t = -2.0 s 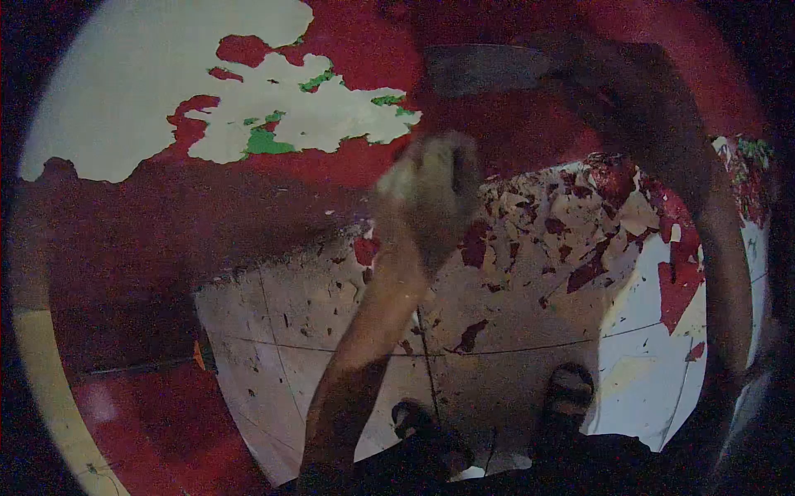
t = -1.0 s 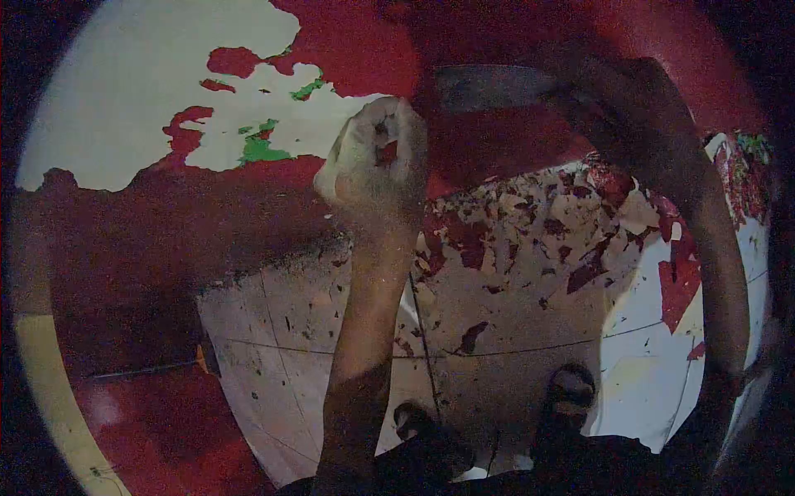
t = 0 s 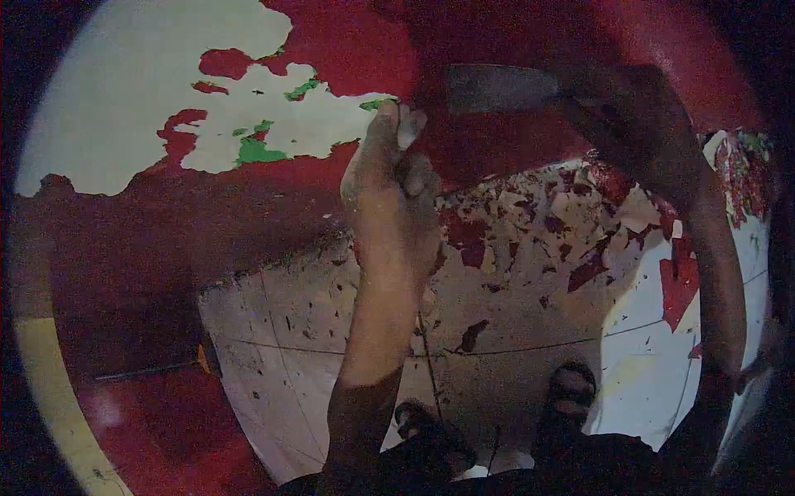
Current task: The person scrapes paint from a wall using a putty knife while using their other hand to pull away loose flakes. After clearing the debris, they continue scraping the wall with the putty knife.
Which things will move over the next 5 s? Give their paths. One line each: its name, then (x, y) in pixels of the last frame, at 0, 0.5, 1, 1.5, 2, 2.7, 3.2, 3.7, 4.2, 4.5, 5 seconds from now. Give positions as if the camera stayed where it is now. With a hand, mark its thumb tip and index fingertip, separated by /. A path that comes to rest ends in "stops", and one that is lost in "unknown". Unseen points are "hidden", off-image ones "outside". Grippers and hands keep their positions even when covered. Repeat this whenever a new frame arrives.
metal putty knife: (544, 87) (540, 90) (552, 87) (551, 92) (556, 97) (547, 99) (477, 80) (474, 82) (474, 86) (470, 91) (481, 83)
left hand: (383, 115)/(397, 111) (388, 104)/(390, 122) (386, 123)/(404, 124) (392, 102)/(416, 120) (390, 114)/(408, 117) (384, 121)/(377, 124) (383, 118)/(376, 126) (379, 118)/(376, 127) (380, 114)/(378, 126) (377, 120)/(376, 129) (382, 115)/(375, 121)
right hand: (573, 120)/(543, 75) (559, 109)/(536, 66) (579, 109)/(558, 70) (573, 109)/(554, 70) (567, 117)/(545, 74) (570, 128)/(555, 94) (493, 109)/(480, 67) (507, 105)/(496, 67) (499, 107)/(483, 70) (501, 112)/(486, 79) (502, 109)/(494, 75)

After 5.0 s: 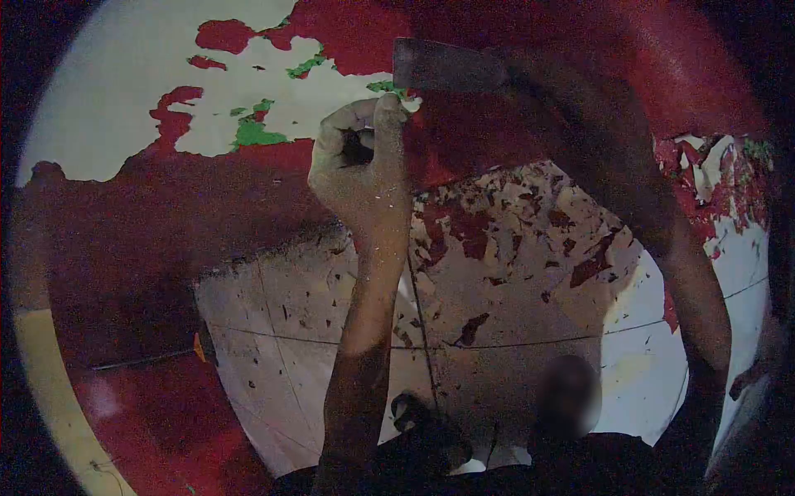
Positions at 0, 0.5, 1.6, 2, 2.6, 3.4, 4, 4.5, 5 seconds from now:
metal putty knife: (494, 69) (491, 72) (527, 69) (521, 76) (511, 70) (394, 79) (412, 98) (574, 94) (590, 120)
left hand: (388, 99)/(380, 105) (383, 100)/(378, 109) (414, 104)/(392, 101) (415, 106)/(408, 109) (409, 104)/(399, 98) (409, 104)/(381, 113) (418, 109)/(386, 112) (422, 103)/(399, 95) (422, 97)/(408, 98)
right hand: (516, 97)/(509, 61) (510, 103)/(504, 65) (558, 102)/(548, 71) (546, 107)/(535, 70) (542, 100)/(531, 64) (546, 84)/(520, 51) (574, 80)/(548, 45) (605, 118)/(591, 85) (617, 144)/(600, 105)

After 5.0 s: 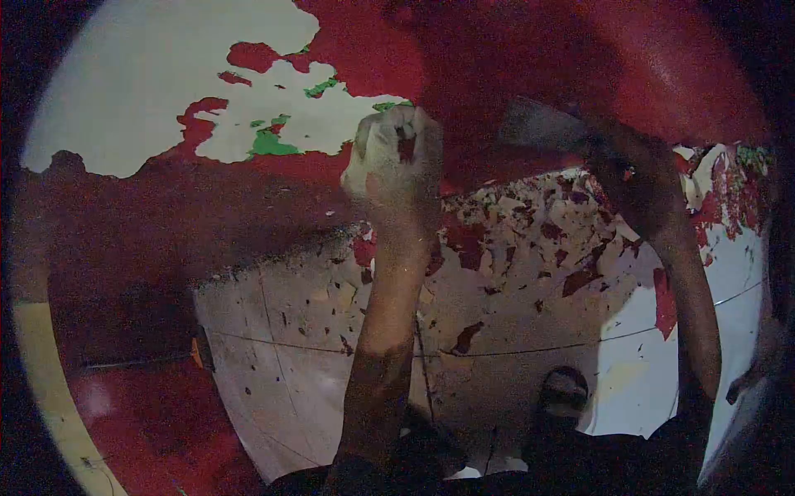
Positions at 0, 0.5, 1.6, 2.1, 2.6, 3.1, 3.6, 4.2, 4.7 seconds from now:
metal putty knife: (576, 135) (582, 135) (584, 148) (569, 125) (558, 139) (466, 94) (473, 111) (488, 192) outside
left hand: (422, 116)/(410, 118) (423, 128)/(408, 117) (414, 115)/(402, 123) (423, 107)/(418, 117) (388, 153)/(384, 147) (404, 122)/(401, 134) (424, 156)/(390, 122) (442, 228)/(445, 220) (321, 215)/(315, 167)
right hand: (603, 158)/(585, 121) (604, 162)/(598, 130) (602, 169)/(593, 138) (585, 152)/(579, 113) (573, 163)/(564, 121) (521, 106)/(446, 64) (539, 109)/(477, 77) (522, 229)/(511, 178) (551, 4)/outside

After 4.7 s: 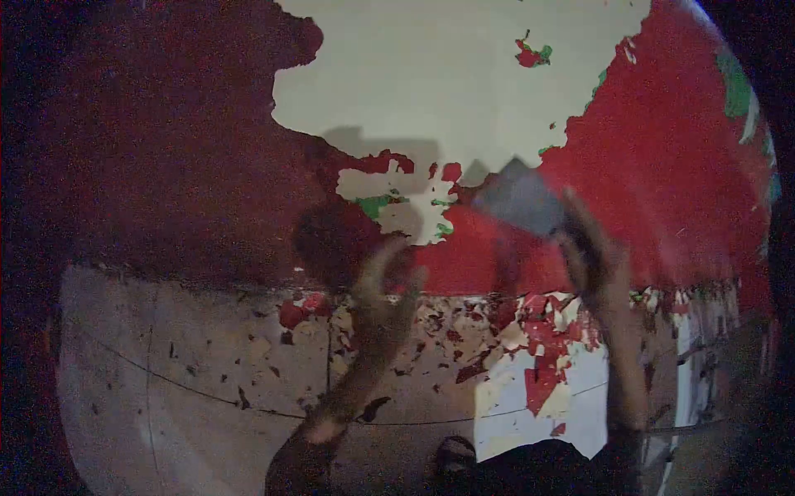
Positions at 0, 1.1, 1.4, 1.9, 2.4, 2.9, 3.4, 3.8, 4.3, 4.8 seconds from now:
metal putty knife: (544, 216) (494, 250) (462, 242) (461, 235) (460, 235) (461, 239) (467, 247) (466, 254) (466, 252) (476, 241)
left hand: (426, 271)/(401, 240) (403, 251)/(370, 221) (429, 211)/(427, 217) (442, 208)/(440, 223) (444, 207)/(442, 213) (445, 219)/(439, 231) (448, 227)/(442, 240) (451, 238)/(444, 251) (451, 231)/(447, 239) (462, 215)/(456, 226)
right hand: (558, 242)/(560, 199) (488, 266)/(490, 254) (460, 257)/(464, 248) (455, 250)/(460, 240) (456, 250)/(463, 239) (454, 255)/(455, 244) (457, 266)/(459, 257) (461, 267)/(464, 259) (459, 263)/(464, 250) (470, 255)/(472, 249)

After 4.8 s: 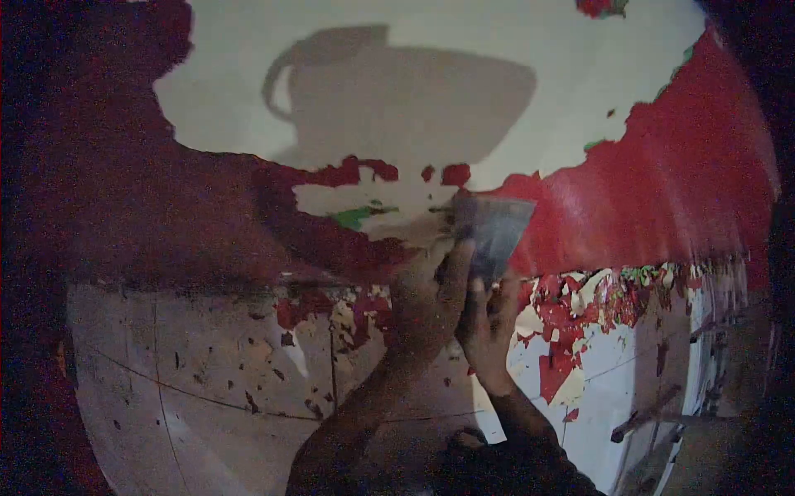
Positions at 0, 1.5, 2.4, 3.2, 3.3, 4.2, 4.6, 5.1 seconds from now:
metal putty knife: (489, 258) (502, 252) (505, 256) (568, 221) (544, 220) (538, 224) (560, 234) (485, 240)
left hand: (471, 231)/(462, 240) (478, 234)/(472, 234) (471, 228)/(465, 236) (410, 243)/(377, 216) (391, 283)/(380, 270) (382, 318)/(365, 300) (420, 285)/(407, 268) (461, 225)/(450, 221)
right hand: (481, 273)/(483, 261) (502, 270)/(504, 255) (500, 272)/(505, 254) (558, 238)/(569, 218) (549, 240)/(554, 223) (537, 236)/(541, 213) (552, 245)/(554, 232) (483, 258)/(480, 247)

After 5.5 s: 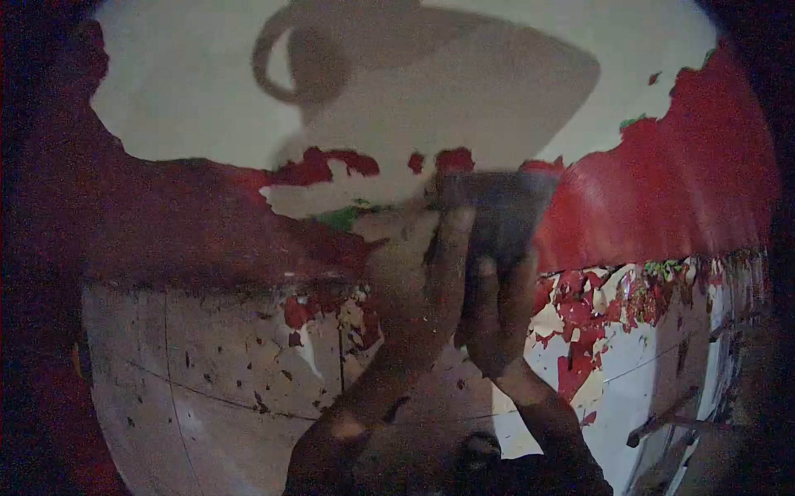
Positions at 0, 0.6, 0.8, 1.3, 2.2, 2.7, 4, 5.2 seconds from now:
metal putty knife: (493, 241) (492, 256) (491, 258) (493, 258) (478, 263) (479, 258) (438, 255) (469, 332)
left hand: (462, 213)/(448, 229) (460, 220)/(456, 236) (459, 220)/(456, 234) (464, 225)/(455, 229) (454, 228)/(444, 229) (456, 210)/(445, 228) (399, 232)/(397, 239) (253, 256)/(195, 227)
right hand: (486, 260)/(486, 239) (486, 272)/(484, 260) (482, 267)/(487, 254) (487, 279)/(486, 257) (473, 277)/(478, 246) (450, 284)/(473, 247) (413, 293)/(437, 245) (463, 349)/(467, 324)

